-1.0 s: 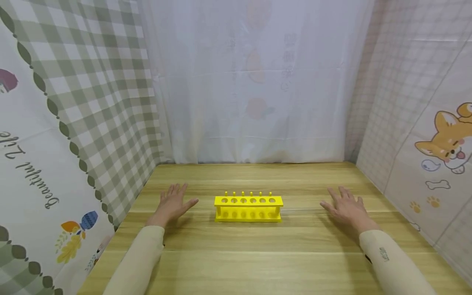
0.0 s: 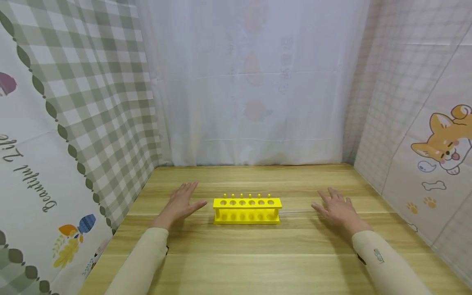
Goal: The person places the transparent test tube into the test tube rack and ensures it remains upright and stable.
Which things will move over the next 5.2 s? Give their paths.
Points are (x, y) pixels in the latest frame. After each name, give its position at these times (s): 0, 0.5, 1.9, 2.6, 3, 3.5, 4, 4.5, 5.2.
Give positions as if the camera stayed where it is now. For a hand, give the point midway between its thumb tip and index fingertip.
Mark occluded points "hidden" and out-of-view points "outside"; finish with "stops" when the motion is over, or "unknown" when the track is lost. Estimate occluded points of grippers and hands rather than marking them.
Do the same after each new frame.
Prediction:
transparent test tube: (300, 214) (300, 214) (300, 214) (300, 214) (300, 214) (298, 214) (298, 214) (300, 210) (299, 204)
right hand: (321, 199) (314, 198) (305, 200) (305, 206) (302, 211) (301, 213) (302, 215) (305, 212) (301, 203)

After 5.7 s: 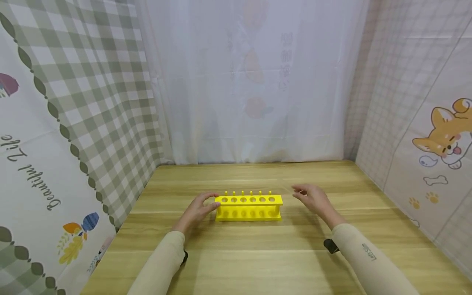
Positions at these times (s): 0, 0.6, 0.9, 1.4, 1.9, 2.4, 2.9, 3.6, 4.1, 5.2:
transparent test tube: (297, 193) (294, 185) (295, 179) (297, 175) (298, 172) (292, 167) (287, 167) (279, 170) (276, 174) (274, 185)
right hand: (298, 191) (298, 181) (300, 176) (302, 170) (302, 166) (297, 162) (291, 163) (282, 166) (280, 170) (278, 180)

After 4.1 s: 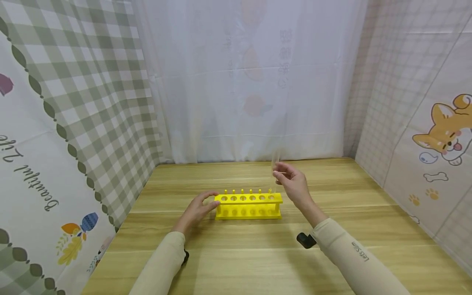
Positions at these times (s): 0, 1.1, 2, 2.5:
transparent test tube: (276, 172) (274, 183) (272, 191) (272, 191)
right hand: (279, 169) (278, 179) (277, 185) (277, 186)

